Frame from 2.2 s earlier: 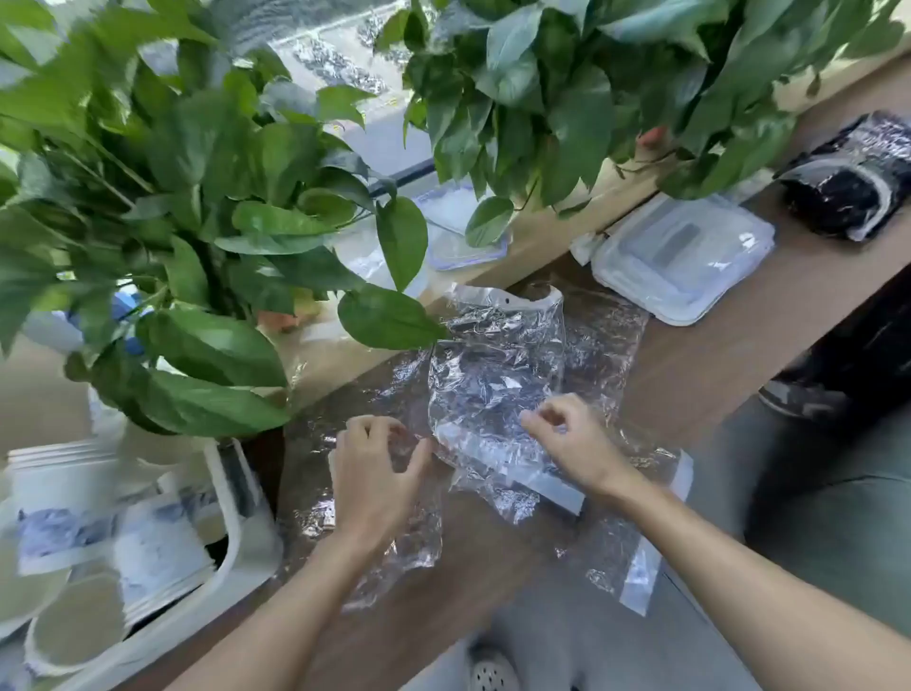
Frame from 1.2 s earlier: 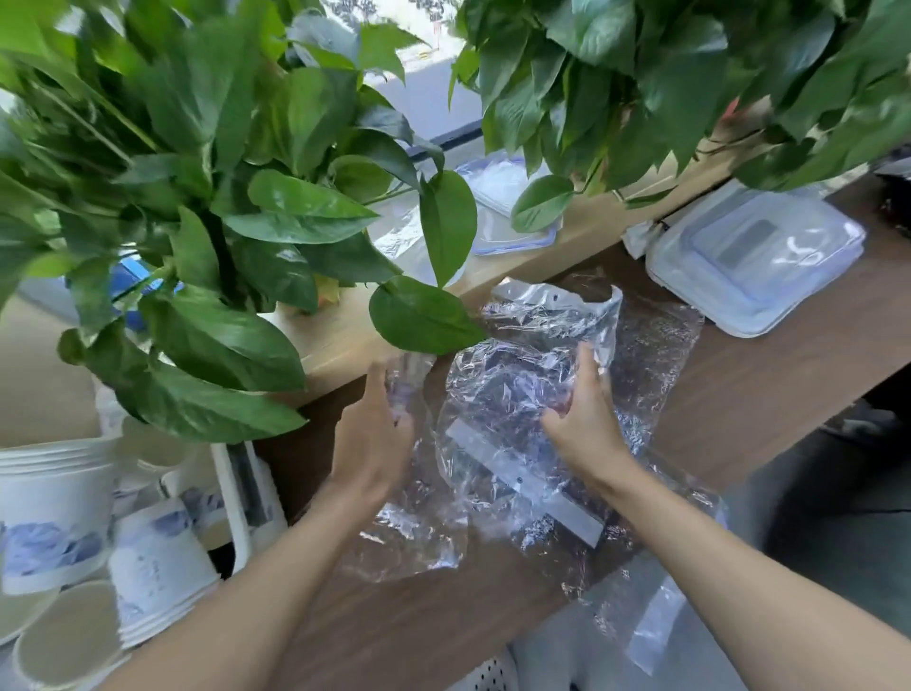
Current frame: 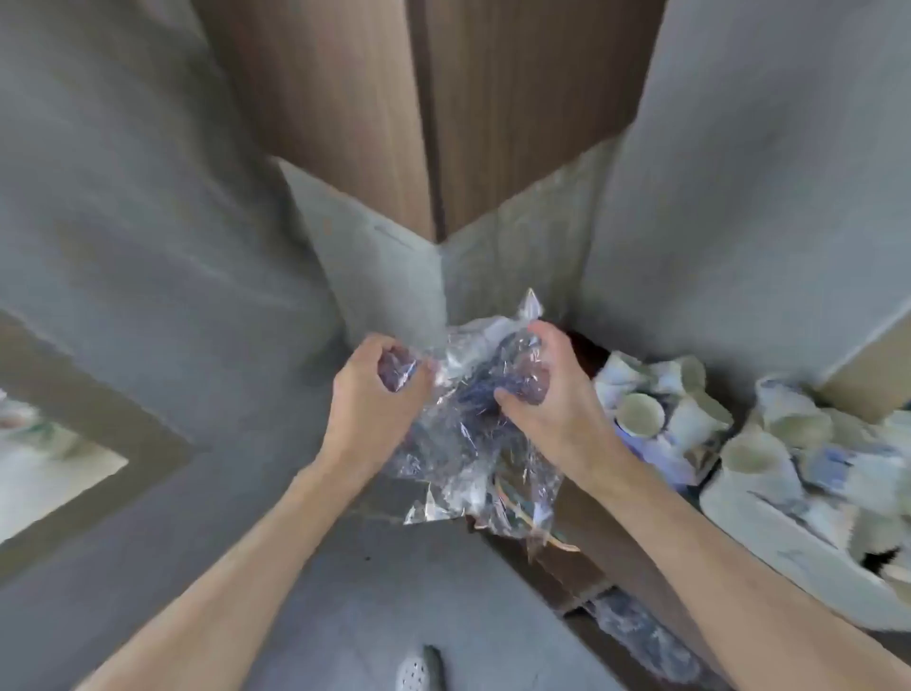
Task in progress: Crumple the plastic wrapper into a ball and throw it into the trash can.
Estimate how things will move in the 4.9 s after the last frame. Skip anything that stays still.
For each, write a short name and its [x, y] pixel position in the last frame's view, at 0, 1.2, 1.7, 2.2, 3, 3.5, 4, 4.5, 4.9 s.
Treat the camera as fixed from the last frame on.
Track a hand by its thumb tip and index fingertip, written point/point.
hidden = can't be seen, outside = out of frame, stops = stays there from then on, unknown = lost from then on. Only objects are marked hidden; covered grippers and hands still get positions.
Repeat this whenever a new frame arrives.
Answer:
clear plastic wrapper: [434, 420] outside outside outside outside stops
clear plastic wrapper: [510, 413] outside outside outside outside stops
left hand: [431, 357]/[412, 363] outside outside outside outside [235, 401]/[241, 377] [749, 473]/[747, 460] outside outside
right hand: [490, 391]/[516, 322] outside outside outside [0, 601]/[14, 573] [271, 398]/[275, 393] [810, 495]/[791, 480] outside outside

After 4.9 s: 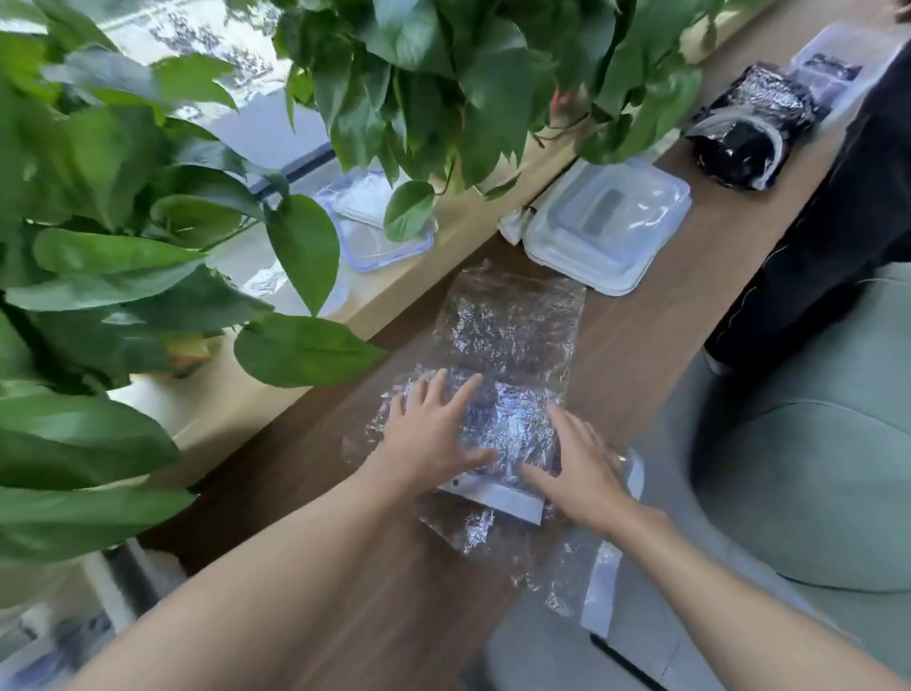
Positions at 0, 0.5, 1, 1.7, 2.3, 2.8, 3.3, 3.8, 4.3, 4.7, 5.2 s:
clear plastic wrapper: [501, 385] [466, 406] [425, 417] [390, 445] [294, 563] hidden hidden hidden hidden outside outside
clear plastic wrapper: [548, 527] [548, 527] [550, 498] [532, 515] [394, 670] hidden hidden hidden hidden outside outside
left hand: [499, 452]/[479, 370] [436, 453]/[431, 439] [360, 473]/[383, 456] [414, 497]/[381, 508] [266, 630]/[288, 554] unknown
right hand: [514, 460]/[546, 395] [514, 507]/[549, 421] [498, 476]/[530, 415] [493, 492]/[503, 432] [403, 584]/[419, 616] unknown

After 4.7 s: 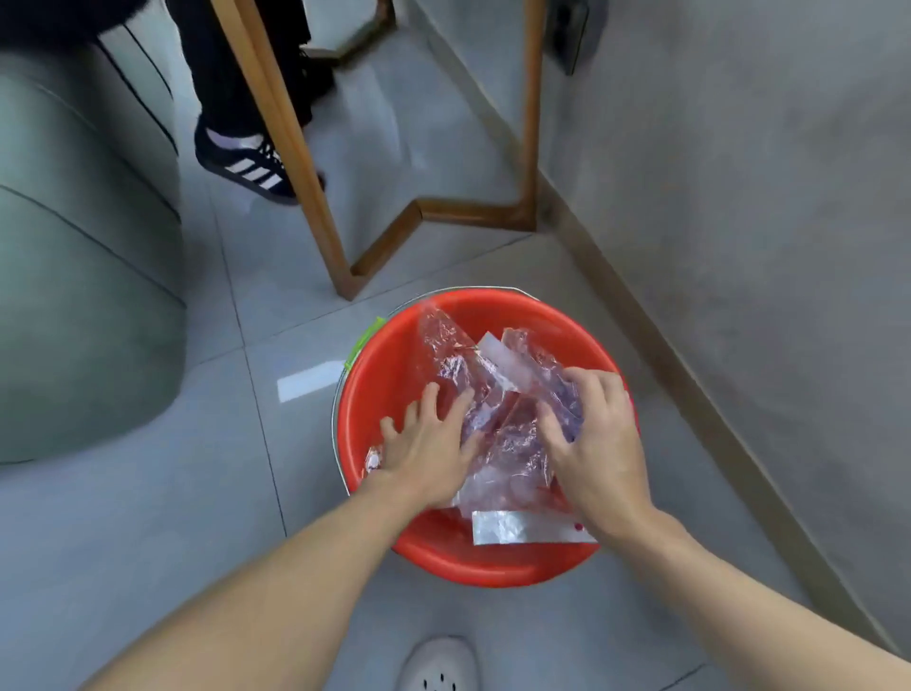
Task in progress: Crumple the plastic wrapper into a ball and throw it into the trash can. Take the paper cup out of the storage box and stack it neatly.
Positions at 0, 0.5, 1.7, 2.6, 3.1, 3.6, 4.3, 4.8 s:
clear plastic wrapper: [448, 406] [442, 454] hidden hidden hidden hidden hidden hidden
left hand: [477, 426]/[467, 387] [462, 452]/[454, 401] unknown
right hand: [541, 402]/[557, 372] [474, 438]/[497, 398] unknown

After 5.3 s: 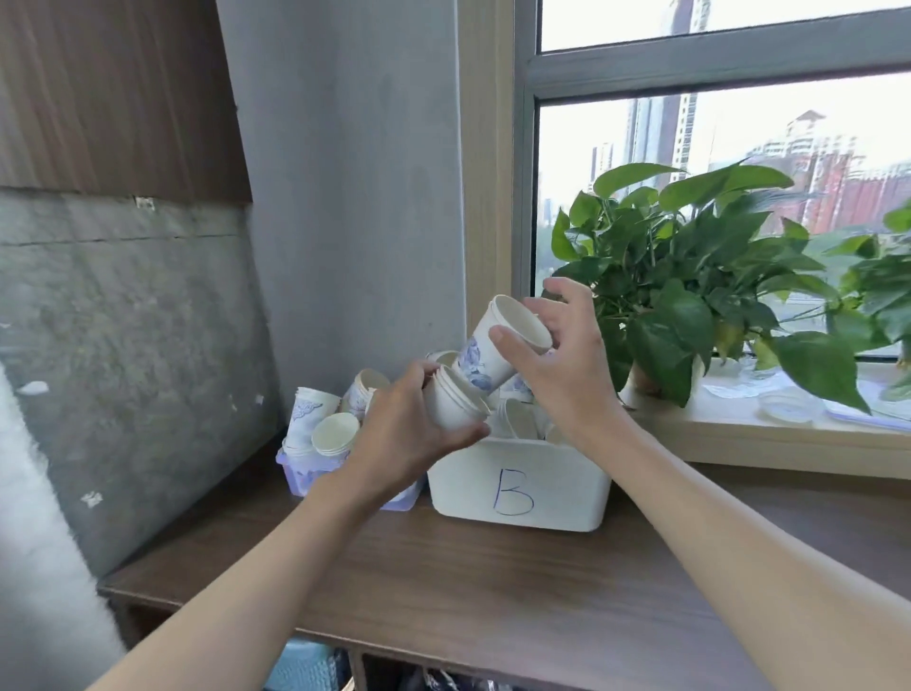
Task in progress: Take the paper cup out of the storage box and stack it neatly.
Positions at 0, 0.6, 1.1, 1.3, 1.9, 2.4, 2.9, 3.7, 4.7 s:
short stack of blue-patterned paper cups: [451, 403] [448, 432] [470, 427] [476, 395] [493, 388] [427, 457] [355, 531] [320, 529] [323, 522]
short stack of blue-patterned paper cups: [501, 345] [458, 410] [475, 408] hidden hidden hidden hidden hidden hidden
short stack of blue-patterned paper cups: [565, 348] [565, 348] [565, 348] [559, 351] [552, 365] [465, 376] [366, 489] [333, 493] hidden
left hand: [487, 428]/[448, 374] [489, 449]/[451, 389] [503, 434]/[468, 380] [503, 401]/[469, 348] [517, 398]/[493, 341] [455, 469]/[423, 404] [374, 541]/[349, 500] [338, 533]/[310, 487] [335, 524]/[306, 485]
right hand: [489, 328]/[537, 284] [459, 404]/[472, 377] [483, 398]/[494, 375] [518, 364]/[536, 337] [560, 350]/[563, 336] [474, 364]/[474, 347] [367, 480]/[365, 470] [319, 485]/[335, 458] [379, 413]/[372, 397]

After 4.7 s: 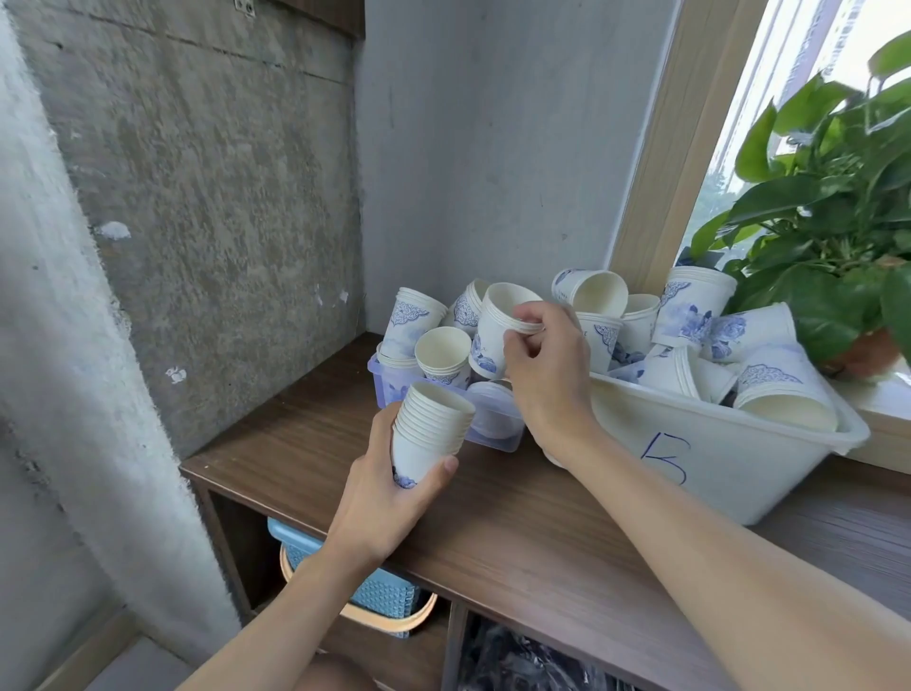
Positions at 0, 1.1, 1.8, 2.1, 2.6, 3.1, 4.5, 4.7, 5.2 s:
short stack of blue-patterned paper cups: [424, 449] [420, 459] [399, 443] [398, 442] [401, 444] [407, 444] [386, 437] stops
short stack of blue-patterned paper cups: [503, 331] [437, 406] hidden hidden hidden hidden hidden hidden hidden
short stack of blue-patterned paper cups: [444, 358] [444, 358] [444, 358] [446, 353] [455, 334] [449, 328] hidden hidden hidden
left hand: [455, 462]/[419, 406] [456, 467]/[424, 416] [432, 452]/[394, 419] [435, 446]/[395, 414] [434, 446]/[398, 415] [440, 451]/[403, 415] [424, 440]/[386, 405] [422, 436]/[382, 402] [426, 433]/[378, 397]
right hand: [515, 335]/[510, 313] [444, 382]/[454, 355] [453, 367]/[455, 347] [443, 376]/[449, 349] [460, 345]/[466, 342] [472, 324]/[482, 328] [428, 327]/[435, 305] [419, 317]/[437, 284] [424, 317]/[423, 314]

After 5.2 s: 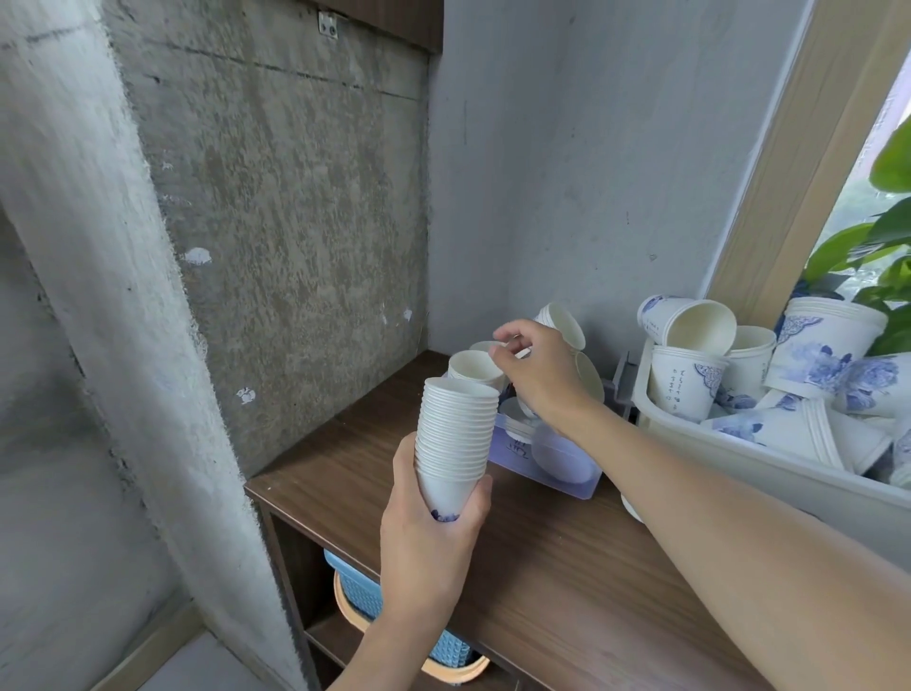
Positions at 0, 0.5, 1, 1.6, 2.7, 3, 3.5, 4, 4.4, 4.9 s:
short stack of blue-patterned paper cups: [477, 370] [474, 370] [504, 344] [534, 379] hidden hidden hidden hidden hidden hidden
short stack of blue-patterned paper cups: [557, 328] [557, 328] hidden hidden [536, 343] [540, 340] [526, 297] [492, 321] [490, 362] [480, 367]
left hand: [494, 479]/[446, 438] [490, 480]/[446, 443] [491, 481]/[445, 442] [508, 498]/[461, 442] [489, 481]/[445, 435] [494, 480]/[445, 433] [496, 483]/[446, 435] [497, 483]/[445, 431] [504, 492]/[455, 435] [503, 491]/[447, 440]
right hand: [493, 345]/[493, 341] [479, 396]/[484, 398] [506, 348]/[520, 345] [536, 344]/[546, 352] [540, 348]/[539, 324] [529, 363]/[531, 340] [545, 324]/[528, 300] [522, 329]/[510, 324] [485, 343]/[496, 313] [472, 354]/[496, 318]

